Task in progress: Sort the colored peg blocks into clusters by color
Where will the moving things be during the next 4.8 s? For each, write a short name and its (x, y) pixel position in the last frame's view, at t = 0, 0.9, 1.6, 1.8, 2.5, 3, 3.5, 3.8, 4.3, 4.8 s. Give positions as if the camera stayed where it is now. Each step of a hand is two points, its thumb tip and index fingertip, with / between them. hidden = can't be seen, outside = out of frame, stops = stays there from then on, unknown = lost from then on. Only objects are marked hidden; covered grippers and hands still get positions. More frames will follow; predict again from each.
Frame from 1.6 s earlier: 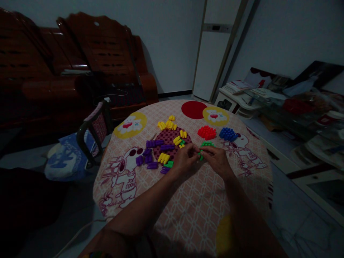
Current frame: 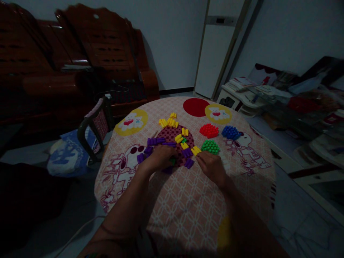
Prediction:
green peg block: (173, 161) (194, 148) (194, 150) (196, 150) (216, 155) (215, 155) hidden hidden hidden hidden
green peg block: (184, 140) (184, 140) (184, 140) (184, 140) (184, 140) (184, 140) (184, 140) (184, 140) (191, 144) (198, 148)
left hand: (169, 162)/(177, 160) (196, 149)/(190, 143) (198, 159)/(198, 145) (201, 166)/(201, 144) (193, 156)/(192, 144) (194, 154)/(193, 144) (195, 152)/(193, 149) (182, 148)/(179, 150) (181, 142)/(187, 140) (198, 153)/(201, 148)
right hand: (197, 157)/(196, 161) (193, 156)/(195, 151) (196, 153)/(197, 158) (197, 152)/(198, 156) (218, 158)/(218, 157) (220, 155)/(219, 155) (195, 158)/(194, 162) (195, 160)/(195, 167) (192, 162)/(193, 168) (200, 154)/(195, 153)

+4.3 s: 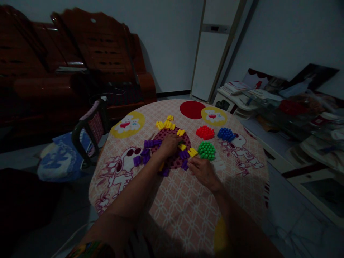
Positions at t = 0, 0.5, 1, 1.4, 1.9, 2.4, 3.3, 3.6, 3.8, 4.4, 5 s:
green peg block: (188, 145) (195, 149) (202, 150) (220, 153) (215, 154) hidden hidden hidden hidden hidden hidden
yellow peg block: (192, 153) (192, 153) (192, 153) (192, 153) (192, 153) (192, 153) (191, 161) (190, 161) (189, 160) (189, 162) (193, 164)
left hand: (178, 144)/(184, 142) (195, 154)/(198, 149) (199, 158)/(203, 150) (191, 155)/(194, 149) (186, 151)/(190, 147) (173, 143)/(175, 141) (178, 135)/(178, 127) (173, 117)/(170, 110) (175, 118)/(171, 113) (176, 148)/(179, 143) (178, 152)/(178, 151)
right hand: (189, 163)/(189, 170) (196, 155)/(191, 154) (205, 152)/(205, 151) (221, 152)/(220, 151) (218, 150)/(216, 155) (207, 152)/(203, 153) (196, 157)/(192, 155) (194, 160)/(189, 158) (193, 160)/(189, 158) (189, 165)/(187, 161) (195, 169)/(189, 158)

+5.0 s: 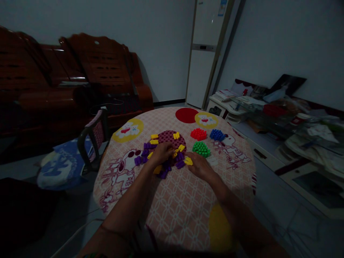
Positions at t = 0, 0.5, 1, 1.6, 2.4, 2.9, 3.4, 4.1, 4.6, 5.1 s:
yellow peg block: (188, 161) (223, 141) (228, 145) (227, 145) (227, 145) (227, 145) (227, 145) (227, 145) (227, 145) hidden
yellow peg block: hidden (172, 152) (189, 145) (203, 147) (237, 146) (230, 145) (229, 144) (229, 144) (229, 144) hidden
yellow peg block: hidden hidden hidden (175, 152) (175, 152) (175, 152) (175, 151) (175, 150) (201, 143) (224, 144)
left hand: (175, 151)/(174, 151) (170, 150)/(172, 147) (187, 143)/(187, 139) (203, 150)/(203, 140) (206, 155)/(208, 143) (205, 155)/(208, 144) (189, 143)/(191, 137) (175, 148)/(177, 147) (199, 144)/(199, 141) (195, 145)/(197, 142)
right hand: (190, 166)/(184, 156) (221, 144)/(222, 139) (226, 147)/(228, 144) (203, 149)/(203, 145) (237, 147)/(238, 144) (232, 148)/(231, 144) (237, 148)/(237, 143) (221, 147)/(217, 145) (203, 146)/(201, 151) (225, 147)/(224, 151)

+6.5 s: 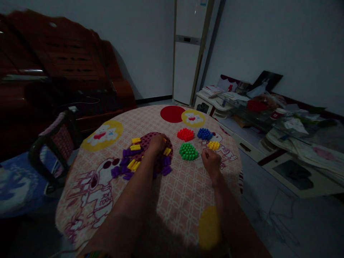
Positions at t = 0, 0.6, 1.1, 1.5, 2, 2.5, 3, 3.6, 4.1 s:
yellow peg block: (164, 140) (189, 152) (205, 146) (206, 147) (208, 146) (208, 146) hidden hidden hidden
yellow peg block: hidden hidden hidden hidden hidden hidden hidden (134, 166) (180, 158)
left hand: (164, 142)/(167, 140) (189, 154)/(188, 152) (186, 152)/(189, 148) (186, 153)/(189, 149) (185, 153)/(188, 151) (155, 142)/(157, 138) (138, 149)/(138, 145) (136, 163)/(137, 160) (177, 155)/(177, 151)
right hand: (205, 152)/(205, 158) (195, 153)/(193, 157) (209, 147)/(208, 151) (208, 149)/(208, 151) (210, 147)/(210, 150) (210, 147)/(211, 151) (208, 149)/(208, 154) (206, 149)/(206, 155) (186, 156)/(184, 155)

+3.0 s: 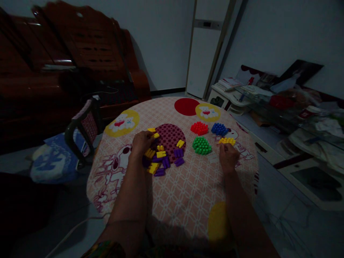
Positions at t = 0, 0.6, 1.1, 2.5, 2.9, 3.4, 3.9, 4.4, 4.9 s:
yellow peg block: hidden (149, 154) (195, 150) (241, 144) (236, 144) (235, 143) hidden hidden hidden
left hand: (153, 138)/(153, 135) (151, 151)/(152, 148) (192, 147)/(191, 143) (195, 147)/(197, 147) (194, 147)/(196, 147) (194, 148)/(197, 148) (158, 143)/(157, 144) (156, 164)/(158, 151) (161, 141)/(159, 134)
right hand: (223, 144)/(221, 149) (221, 144)/(220, 151) (201, 149)/(198, 147) (237, 145)/(242, 146) (233, 145)/(237, 145) (234, 144)/(238, 146) (227, 144)/(226, 147) (227, 145)/(225, 148) (225, 145)/(223, 149)

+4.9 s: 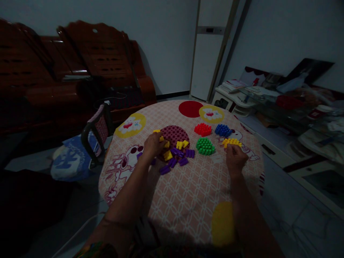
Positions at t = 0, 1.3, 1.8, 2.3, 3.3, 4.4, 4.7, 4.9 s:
yellow peg block: (161, 139) (200, 153) (232, 151) (231, 150) (234, 151) (236, 150) stops
left hand: (166, 142)/(164, 136) (197, 155)/(198, 153) (197, 157)/(200, 156) (196, 157)/(200, 157) stops
right hand: (229, 146)/(227, 150) (202, 153)/(201, 155) (234, 151)/(235, 152) (229, 154)/(230, 149) (229, 153)/(235, 154) (231, 150)/(238, 153) stops

